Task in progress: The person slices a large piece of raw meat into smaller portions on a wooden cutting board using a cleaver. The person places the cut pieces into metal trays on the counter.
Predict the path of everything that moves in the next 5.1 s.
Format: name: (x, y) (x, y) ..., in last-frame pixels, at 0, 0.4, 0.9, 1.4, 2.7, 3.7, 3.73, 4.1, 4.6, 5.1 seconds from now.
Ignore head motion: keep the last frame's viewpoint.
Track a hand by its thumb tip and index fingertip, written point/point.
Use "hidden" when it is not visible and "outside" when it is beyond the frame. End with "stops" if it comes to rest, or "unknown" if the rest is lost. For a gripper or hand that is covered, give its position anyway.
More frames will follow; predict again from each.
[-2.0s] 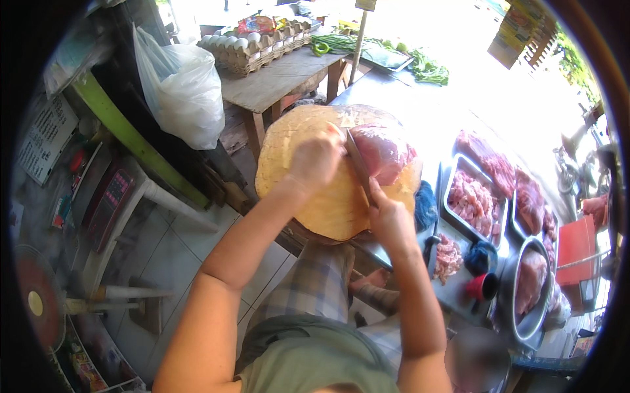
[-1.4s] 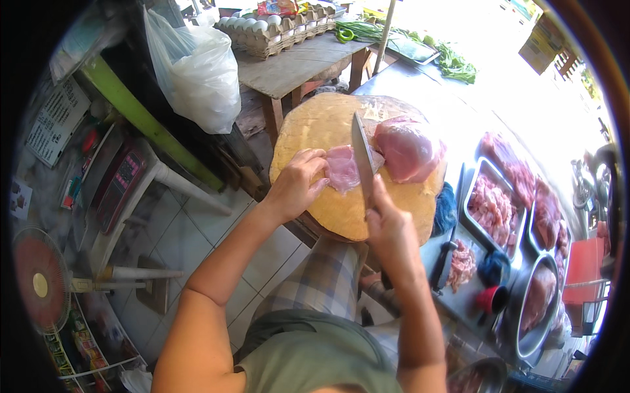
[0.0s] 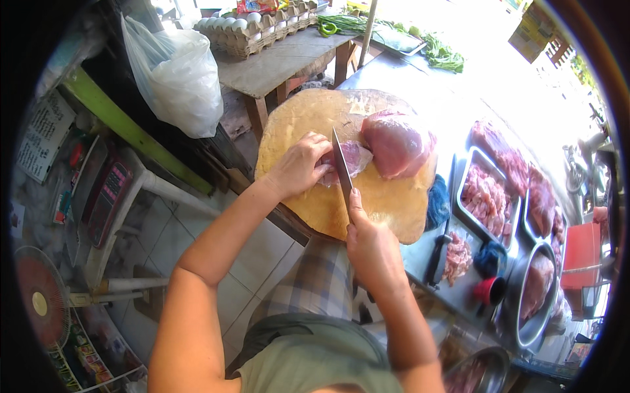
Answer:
large knife with black handle: (343, 172) (333, 151) (353, 164) (354, 174) (374, 203) (444, 246) (445, 247) (447, 260) (450, 259) (456, 261)
small slice of raw meat with white fat: (344, 162) (346, 157) (347, 161) (337, 168) (333, 169) (369, 175) (371, 175) (341, 178) (348, 172) (360, 153)
left hand: (329, 165)/(327, 157) (324, 166)/(320, 161) (338, 160)/(338, 152) (330, 164)/(328, 157) (326, 173)/(321, 142) (372, 188)/(379, 184) (372, 187)/(378, 184) (353, 164)/(351, 167) (346, 171)/(345, 168) (373, 132)/(375, 133)
right hand: (352, 229)/(357, 194) (342, 204)/(342, 171) (361, 218)/(362, 184) (367, 225)/(369, 192) (382, 259)/(387, 224) (428, 285)/(446, 261) (429, 285)/(447, 262) (432, 293)/(448, 272) (435, 291)/(452, 270) (438, 293)/(454, 273)

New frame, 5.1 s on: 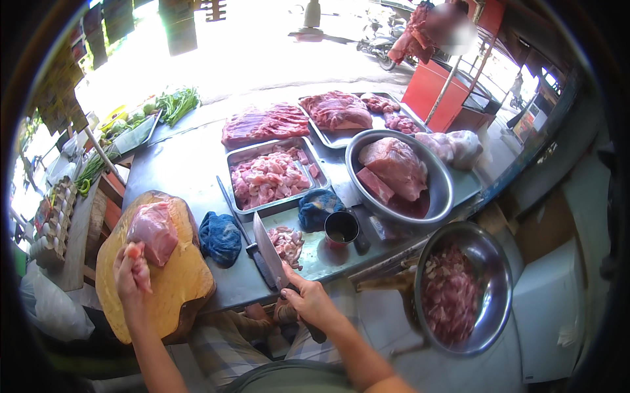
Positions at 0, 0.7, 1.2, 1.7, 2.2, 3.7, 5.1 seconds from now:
large knife with black handle: (271, 255) (294, 253) (267, 261) (243, 251) (132, 230) (166, 272) (131, 235)
small slice of raw meat with white fat: (139, 267) (236, 164) hidden hidden hidden hidden hidden
left hand: (132, 247)/(135, 245) (241, 163)/(240, 167) (194, 207)/(183, 200) (117, 193)/(122, 191) (147, 241)/(125, 240) (150, 248)/(136, 245) (148, 243)/(145, 246)
right hand: (284, 292)/(283, 262) (303, 288)/(305, 261) (285, 296)/(283, 261) (260, 292)/(254, 265) (164, 258)/(144, 231) (199, 297)/(176, 268) (157, 266)/(146, 239)

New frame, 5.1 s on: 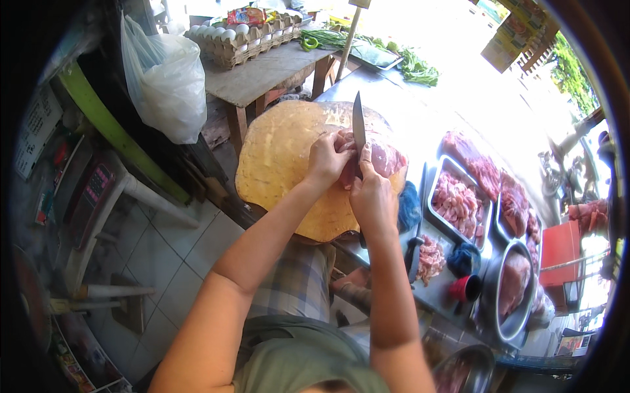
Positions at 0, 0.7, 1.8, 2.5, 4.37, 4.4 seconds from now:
large knife with black handle: (359, 133) (352, 181) (349, 158) (352, 124) (356, 192) (356, 192)
oval slice of raw meat: (345, 162) (340, 163) (337, 166) (327, 167) stops
left hand: (352, 149)/(345, 149) (340, 141)/(338, 139) (332, 138)/(335, 142) (337, 140)/(329, 140) (287, 194)/(295, 182) (293, 197)/(299, 185)
right hand: (357, 180)/(366, 151) (355, 236)/(361, 200) (355, 210)/(356, 179) (350, 176)/(360, 143) (365, 240)/(369, 204) (366, 241)/(369, 204)

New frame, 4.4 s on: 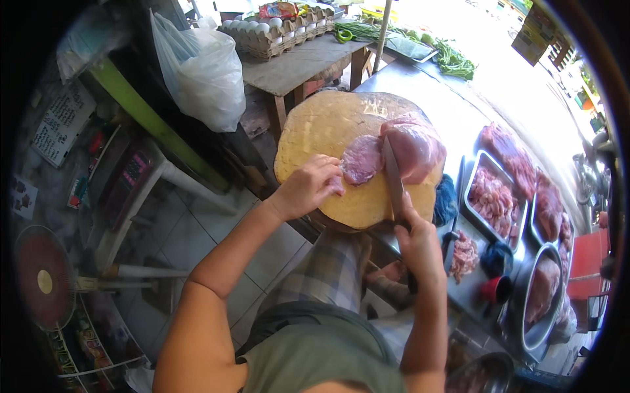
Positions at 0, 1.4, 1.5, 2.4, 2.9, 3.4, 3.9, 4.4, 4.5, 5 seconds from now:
large knife with black handle: (394, 182) (423, 222) (473, 246) (440, 225) (364, 172) (349, 135) (371, 168) (367, 165) (376, 189) (376, 147)
oval slice of raw meat: (362, 159) (362, 159) (363, 159) (365, 158) (364, 159) (367, 155) (366, 161) (363, 164) (362, 166) (359, 175)
small scrap of meat trimming: (336, 185) (336, 181) (387, 165) hidden hidden hidden hidden hidden hidden hidden
left hand: (331, 184)/(337, 172) (343, 186)/(344, 180) (398, 174)/(397, 166) (349, 150)/(348, 141) (347, 168)/(346, 164) (350, 169)/(351, 166) (357, 163)/(357, 159) (350, 166)/(349, 163) (350, 165)/(348, 162) (369, 159)/(371, 156)
right hand: (401, 231)/(406, 194) (402, 279)/(424, 245) (446, 291)/(473, 267) (426, 274)/(448, 245) (378, 220)/(380, 185) (362, 185)/(360, 153) (382, 218)/(384, 186) (379, 225)/(379, 193) (391, 245)/(393, 211) (386, 195)/(385, 165)

